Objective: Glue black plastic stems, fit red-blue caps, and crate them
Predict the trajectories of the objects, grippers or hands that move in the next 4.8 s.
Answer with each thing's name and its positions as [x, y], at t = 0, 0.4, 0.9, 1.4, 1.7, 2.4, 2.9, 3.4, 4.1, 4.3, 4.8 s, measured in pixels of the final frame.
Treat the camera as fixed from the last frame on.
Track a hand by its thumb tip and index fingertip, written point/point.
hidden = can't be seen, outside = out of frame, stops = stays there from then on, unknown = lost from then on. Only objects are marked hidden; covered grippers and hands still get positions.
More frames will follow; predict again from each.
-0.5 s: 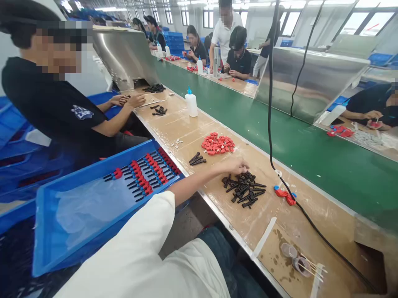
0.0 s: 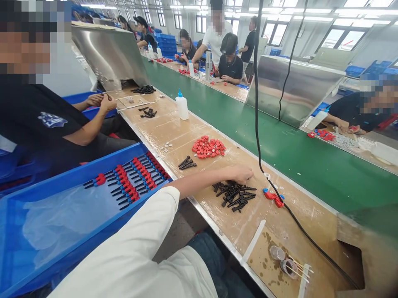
black plastic stem: hidden [242, 171] [251, 257] [260, 270] [263, 272] [264, 275] [266, 276] [271, 285] [269, 283] [268, 283] [269, 286]
wooden glue swab: hidden hidden [299, 276] [300, 276] [300, 282] [303, 284] [308, 286] outside [291, 293] [281, 291] [290, 297]
left hand: [242, 181]/[246, 182] [251, 174]/[247, 172] [266, 250]/[264, 253] [270, 267]/[267, 271] [273, 267]/[267, 272] [274, 275]/[270, 278] [275, 272]/[274, 279] [279, 283]/[280, 289] [280, 285]/[273, 295] [279, 283]/[272, 293] [277, 289]/outside

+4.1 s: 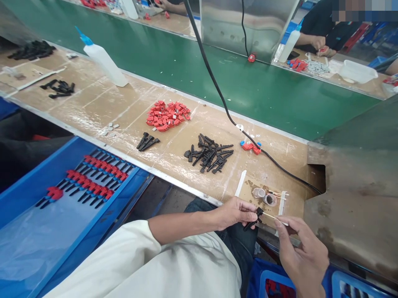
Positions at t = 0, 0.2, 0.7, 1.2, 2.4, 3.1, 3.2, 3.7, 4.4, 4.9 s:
black plastic stem: [254, 218] [253, 218] [255, 220] [251, 225] [249, 222] [249, 224] [249, 224] [246, 219] [211, 204] [205, 195]
wooden glue swab: [274, 218] [265, 221] [273, 221] [263, 224] [261, 223] [293, 214] [293, 213] [278, 203] hidden hidden
left hand: [263, 217]/[260, 223] [261, 217]/[259, 222] [260, 222]/[261, 227] [258, 223]/[259, 226] [255, 220]/[256, 225] [252, 222]/[260, 225] [251, 221]/[259, 224] [251, 215]/[256, 218] [210, 199]/[219, 199] [202, 190]/[211, 190]
right hand: [278, 223]/[276, 221] [270, 228]/[260, 224] [278, 225]/[273, 224] [270, 229]/[261, 226] [265, 229]/[258, 227] [293, 215]/[297, 214] [293, 214]/[296, 213] [278, 203]/[279, 203] [230, 172]/[230, 169] [242, 155]/[244, 152]

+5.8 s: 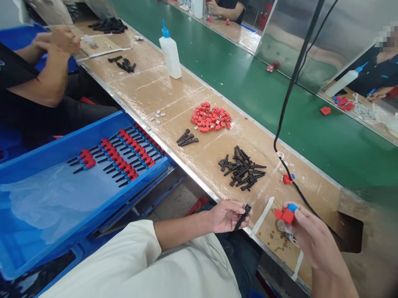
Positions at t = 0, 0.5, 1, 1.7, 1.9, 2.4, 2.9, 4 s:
black plastic stem: [243, 217] [263, 248] [270, 260] [271, 258] [272, 260] [272, 255] [271, 255] [272, 283]
red-blue plastic cap: [285, 214] [286, 267] [288, 274] [296, 271] [285, 263] [278, 259] [274, 256] outside
left hand: [243, 213]/[249, 214] [266, 246]/[271, 247] [276, 259]/[277, 260] [281, 262]/[276, 258] [283, 266]/[274, 259] [280, 268]/[266, 253] [279, 272]/[265, 256] outside/[266, 290]
right hand: [294, 208]/[283, 210] [297, 270]/[281, 257] [297, 278]/[294, 262] [296, 273]/[288, 259] [286, 266]/[281, 252] [280, 262]/[277, 251] [275, 259]/[275, 250] [263, 292]/[272, 281]

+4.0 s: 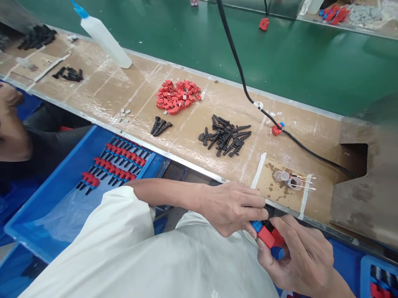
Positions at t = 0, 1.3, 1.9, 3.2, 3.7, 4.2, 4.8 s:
black plastic stem: [266, 224] outside outside hidden hidden hidden hidden
red-blue plastic cap: [269, 237] outside outside hidden hidden hidden hidden
black plastic stem: hidden hidden hidden hidden hidden [254, 121] [266, 173]
left hand: [266, 243]/[261, 232] [280, 273]/[288, 267] [273, 248]/[273, 241] [244, 130]/[245, 127] [253, 129]/[251, 122] [250, 128]/[255, 123] [271, 168]/[267, 171]
right hand: [261, 234]/[265, 222] outside outside unknown

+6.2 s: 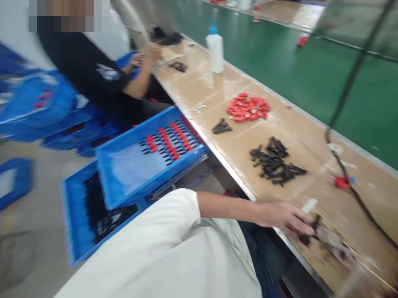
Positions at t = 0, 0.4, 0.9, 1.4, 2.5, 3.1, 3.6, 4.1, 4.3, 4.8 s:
wooden glue swab: hidden [379, 286] [339, 290] [332, 281] [327, 293] [313, 278] outside [320, 286] [325, 287] [367, 277]
black plastic stem: [311, 229] [319, 240] [323, 251] [324, 251] [315, 257] [315, 255] [311, 249] [312, 254] [310, 250] [304, 239]
left hand: [318, 239]/[314, 235] [330, 248]/[315, 243] [330, 258]/[323, 257] [339, 265]/[318, 255] [329, 276]/[314, 262] [327, 271]/[310, 259] [319, 260]/[309, 252] [320, 264]/[307, 256] [318, 258]/[307, 252] [313, 247]/[304, 241]

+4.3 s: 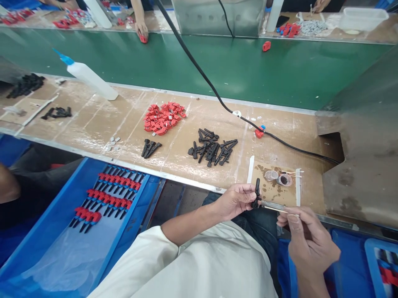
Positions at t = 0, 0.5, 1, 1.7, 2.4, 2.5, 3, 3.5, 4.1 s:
wooden glue swab: [275, 209] [295, 181] [302, 181] [305, 185] [277, 202] [276, 200] [268, 207] [302, 184] hidden
black plastic stem: [257, 193] [252, 188] [259, 186] [261, 184] [263, 188] [260, 187] [259, 189] [254, 184] [251, 184]
left hand: [259, 196]/[259, 195] [255, 190]/[255, 189] [263, 187]/[262, 186] [265, 186]/[263, 185] [266, 192]/[266, 191] [264, 192]/[265, 191] [262, 193]/[263, 193] [257, 186]/[257, 186] [252, 186]/[256, 185]
right hand: [290, 215]/[287, 211] [297, 182]/[293, 181] [311, 178]/[310, 183] [314, 188]/[312, 186] [288, 205]/[282, 199] [287, 204]/[282, 200] [279, 211]/[272, 209] [316, 185]/[309, 182] [278, 147]/[280, 148]

